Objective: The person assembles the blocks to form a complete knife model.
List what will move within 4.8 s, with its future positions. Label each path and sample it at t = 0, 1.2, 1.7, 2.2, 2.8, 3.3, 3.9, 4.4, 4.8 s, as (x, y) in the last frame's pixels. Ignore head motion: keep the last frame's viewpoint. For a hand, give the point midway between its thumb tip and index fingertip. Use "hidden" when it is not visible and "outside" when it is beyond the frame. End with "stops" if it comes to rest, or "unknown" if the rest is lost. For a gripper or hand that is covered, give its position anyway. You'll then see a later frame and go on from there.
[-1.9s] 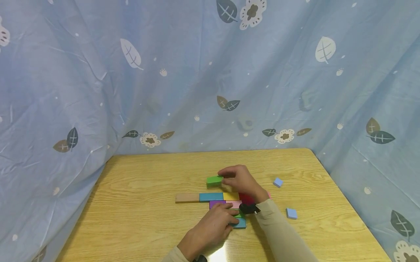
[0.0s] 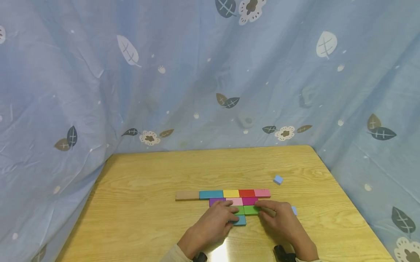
small light blue square block: (278, 180) (278, 180) (278, 180) (279, 179) (277, 182) (267, 198) (264, 201) stops
right hand: (258, 211) (284, 176) (285, 173) (283, 177) (281, 181) (270, 197) (266, 201) stops

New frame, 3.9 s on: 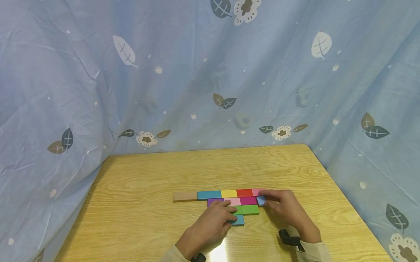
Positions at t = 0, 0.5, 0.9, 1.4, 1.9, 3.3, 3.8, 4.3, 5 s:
small light blue square block: (289, 209) (289, 209) (289, 209) (289, 209) (289, 209) (262, 213) (250, 218) stops
right hand: (264, 200) (262, 200) (262, 200) (285, 200) (300, 207) (267, 213) (254, 219) stops

